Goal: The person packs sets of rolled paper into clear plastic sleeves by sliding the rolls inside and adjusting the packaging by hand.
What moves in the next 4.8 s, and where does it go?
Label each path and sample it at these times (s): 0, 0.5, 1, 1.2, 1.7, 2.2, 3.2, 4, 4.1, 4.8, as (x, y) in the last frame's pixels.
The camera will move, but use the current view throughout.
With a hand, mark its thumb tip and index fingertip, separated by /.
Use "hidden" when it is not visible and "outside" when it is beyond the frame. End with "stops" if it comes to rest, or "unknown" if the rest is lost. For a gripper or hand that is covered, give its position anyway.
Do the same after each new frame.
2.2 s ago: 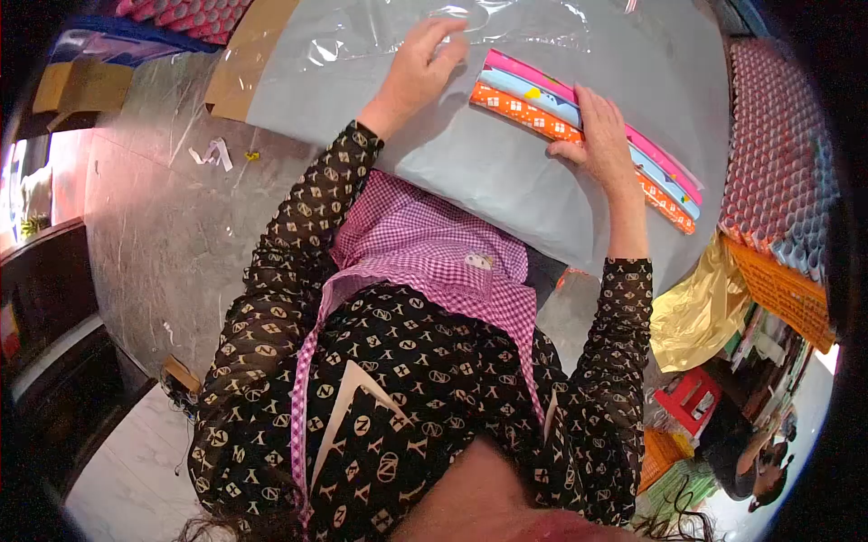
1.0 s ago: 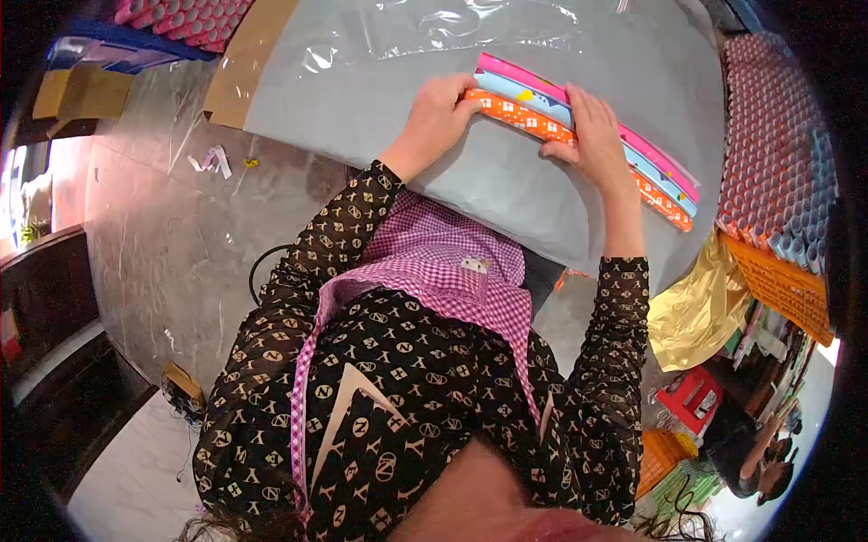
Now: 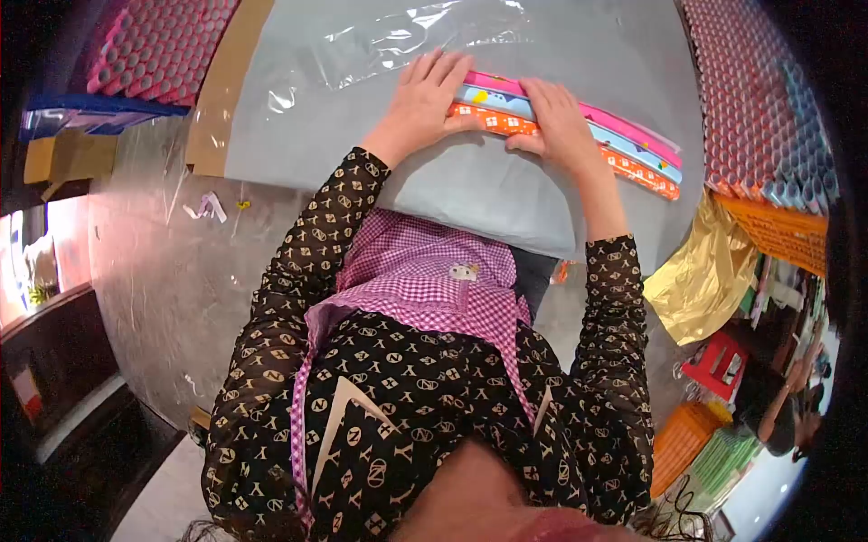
bundle of pink, blue and orange paper rolls: (559, 123) (574, 131) (572, 126) (570, 129) (567, 139) (549, 141) (544, 135) (558, 146) (563, 149) (587, 154)
clear plastic sleeve: (389, 45) (389, 45) (389, 45) (389, 45) (389, 45) (389, 45) (358, 76) (384, 79) (388, 67) (388, 67)
left hand: (483, 123)/(468, 57) (481, 123)/(476, 73) (481, 122)/(476, 70) (479, 123)/(473, 72) (447, 77)/(439, 52) (213, 140)/(213, 134) (216, 138)/(222, 138) (232, 121)/(235, 126) (222, 113)/(217, 116) (573, 66)/(546, 47)
right hand: (508, 143)/(526, 79) (511, 146)/(529, 79) (477, 139)/(487, 73) (474, 138)/(487, 75) (475, 143)/(484, 83) (470, 143)/(479, 83) (473, 141)/(482, 83) (478, 148)/(487, 92) (480, 152)/(491, 96) (482, 151)/(497, 108)

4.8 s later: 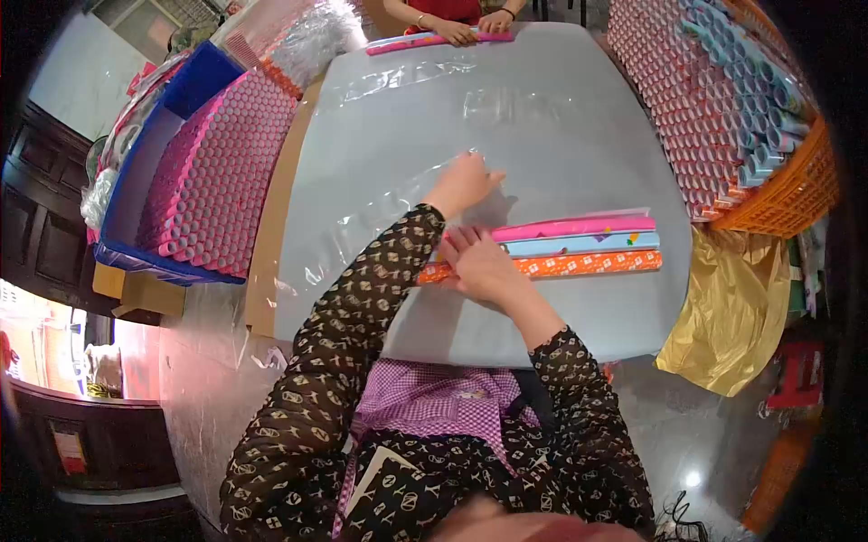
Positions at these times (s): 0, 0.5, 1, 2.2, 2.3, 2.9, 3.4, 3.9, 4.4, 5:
bundle of pink, blue and orange paper rolls: (540, 249) (546, 249) (529, 251) (526, 254) (526, 253) (524, 253) (516, 251) (513, 251) (497, 246) (491, 253)
clear plastic sleeve: (373, 224) (370, 224) (310, 276) (330, 270) (328, 272) (322, 271) (320, 272) (322, 278) (319, 279) (313, 284)
left hand: (502, 175)/(478, 169) (477, 173)/(470, 174) (398, 227)/(397, 229) (393, 238)/(390, 236) (394, 242)/(387, 238) (375, 245)/(373, 245) (375, 250)/(372, 252) (380, 263)/(376, 261) (375, 263)/(375, 257) (374, 243)/(373, 244)
right hand: (443, 283)/(446, 243) (449, 285)/(453, 250) (447, 281)/(438, 233) (446, 284)/(431, 240) (446, 284)/(431, 241) (447, 283)/(425, 238) (446, 281)/(425, 235) (444, 275)/(424, 234) (432, 266)/(414, 221) (427, 281)/(410, 236)

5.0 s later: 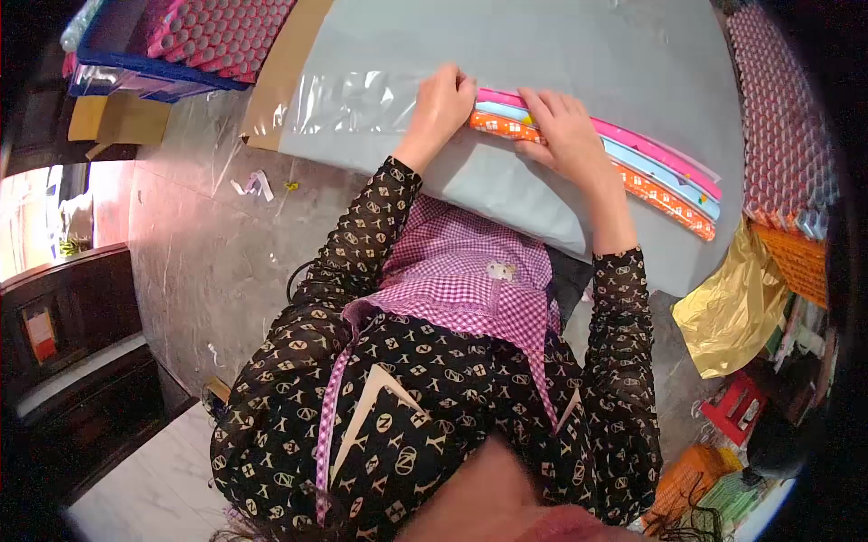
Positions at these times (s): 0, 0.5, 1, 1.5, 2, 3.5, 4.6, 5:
left hand: (469, 78)/(462, 79) (471, 76)/(465, 79) (469, 95)/(472, 89) (469, 102)/(468, 97) (482, 90)/(478, 85) (475, 117)/(460, 116) (463, 121)/(480, 74) (473, 122)/(497, 82)

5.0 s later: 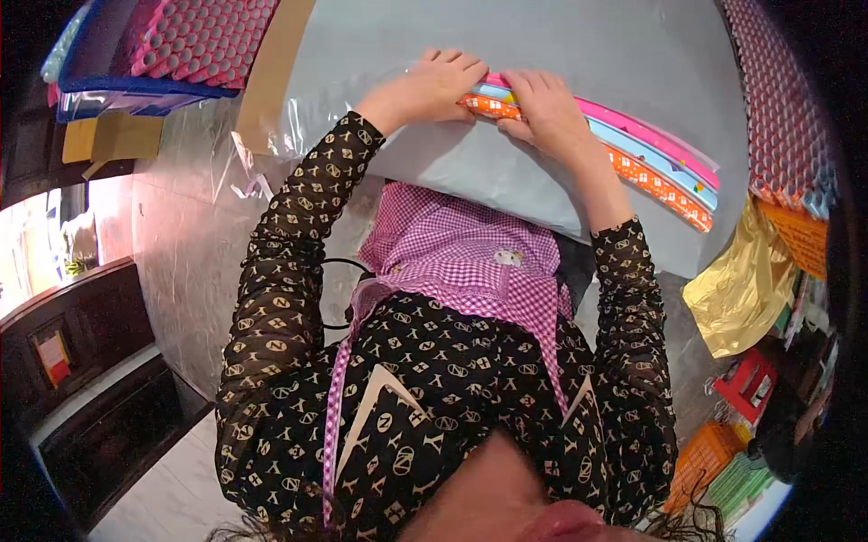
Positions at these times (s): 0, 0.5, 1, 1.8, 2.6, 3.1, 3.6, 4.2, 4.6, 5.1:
bundle of pink, blue and orange paper rolls: (597, 131) (600, 129) (598, 129) (607, 134) (608, 131) (609, 127) (606, 120) (602, 110) (605, 112) (609, 112)
clear plastic sleeve: (345, 106) (348, 104) (341, 60) (346, 91) (348, 101) (383, 112) (364, 118) (360, 24) (358, 17) (366, 18)
left hand: (464, 114)/(484, 71) (423, 116)/(412, 55) (382, 68)/(385, 25) (466, 102)/(458, 99) (482, 104)/(484, 97) (487, 97)/(485, 82) (369, 145)/(349, 102) (342, 29)/(356, 1) (472, 89)/(457, 73) (469, 74)/(464, 73)
right hand: (504, 122)/(505, 73) (512, 116)/(513, 68) (510, 121)/(511, 73) (515, 120)/(516, 70) (512, 106)/(509, 56) (511, 103)/(497, 61) unknown

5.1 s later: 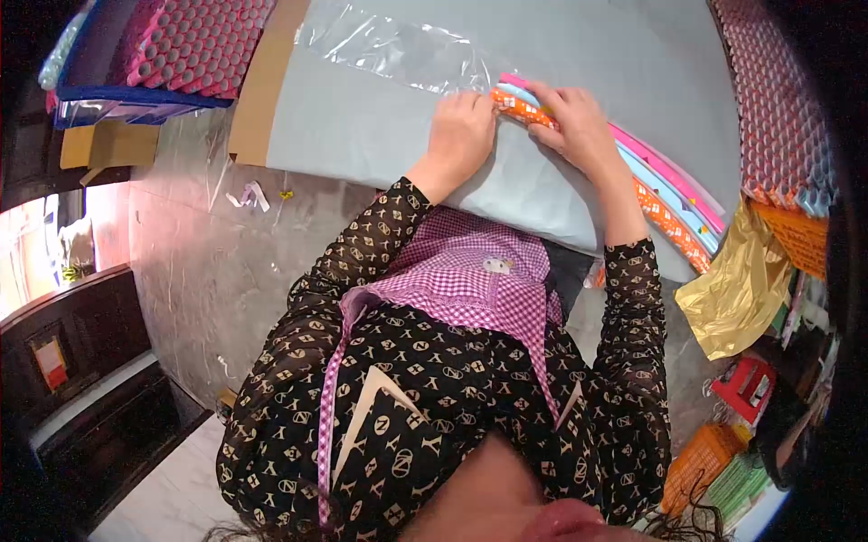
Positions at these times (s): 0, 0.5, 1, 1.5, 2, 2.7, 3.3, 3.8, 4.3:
bundle of pink, blue and orange paper rolls: (625, 159) (630, 159) (628, 161) (628, 171) (618, 166) (615, 178) (592, 177) (589, 180) (599, 194)
clear plastic sleeve: (391, 49) (392, 66) (379, 92) (390, 106) (393, 112) (412, 114) (415, 110) (481, 119) (496, 121)
left hand: (494, 114)/(490, 112) (510, 109)/(505, 109) (498, 113)/(519, 68) (518, 133)/(534, 97) (523, 149)/(538, 112) (542, 181)/(561, 132) (550, 199)/(581, 139) (582, 218)/(614, 169) (539, 194)/(584, 149)
right hand: (536, 128)/(531, 84) (540, 124)/(540, 76) (540, 128)/(547, 78) (543, 145)/(550, 92) (640, 211)/(656, 158) (632, 213)/(648, 165) (608, 212)/(623, 164) (597, 210)/(618, 167) (588, 207)/(614, 171)

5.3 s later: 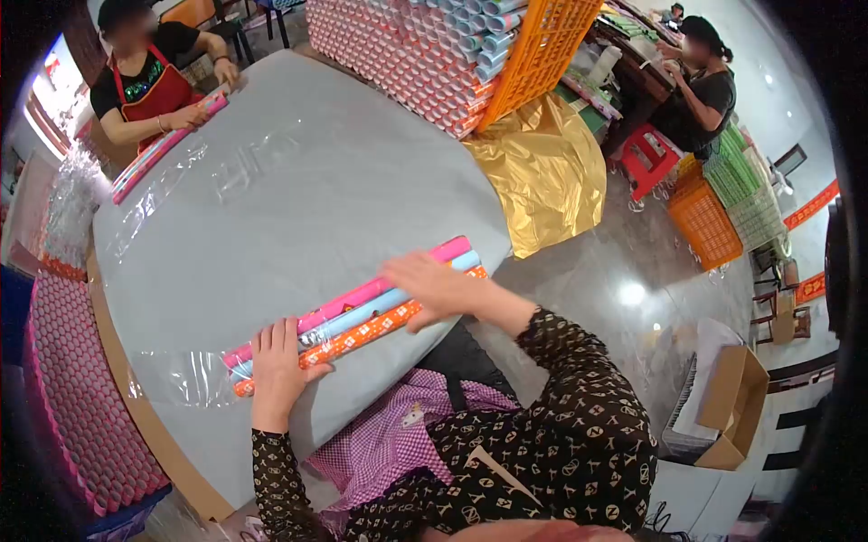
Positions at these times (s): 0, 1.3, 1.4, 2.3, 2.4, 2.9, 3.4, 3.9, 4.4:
bundle of pink, blue and orange paper rolls: (355, 317) (288, 333) (288, 332) (284, 323) (280, 324) (282, 320) (287, 333) stops
clear plastic sleeve: (255, 366) (221, 366) (222, 365) (227, 354) (227, 354) (233, 347) (244, 349) (241, 360) (242, 357)
left hand: (331, 372)/(292, 319) (327, 357)/(290, 326) (332, 351)/(293, 321) (224, 322)/(200, 303) (185, 340)/(173, 325) (177, 383)/(151, 384) (307, 354)/(276, 306) (311, 363)/(270, 317) (332, 352)/(288, 308)
right hand: (414, 332)/(380, 276) (403, 311)/(380, 263) (403, 309)/(380, 263) (394, 308)/(372, 268) (391, 309)/(368, 270) (393, 307)/(373, 268) (399, 317)/(377, 270) (417, 306)/(394, 256) (406, 295)/(387, 252)

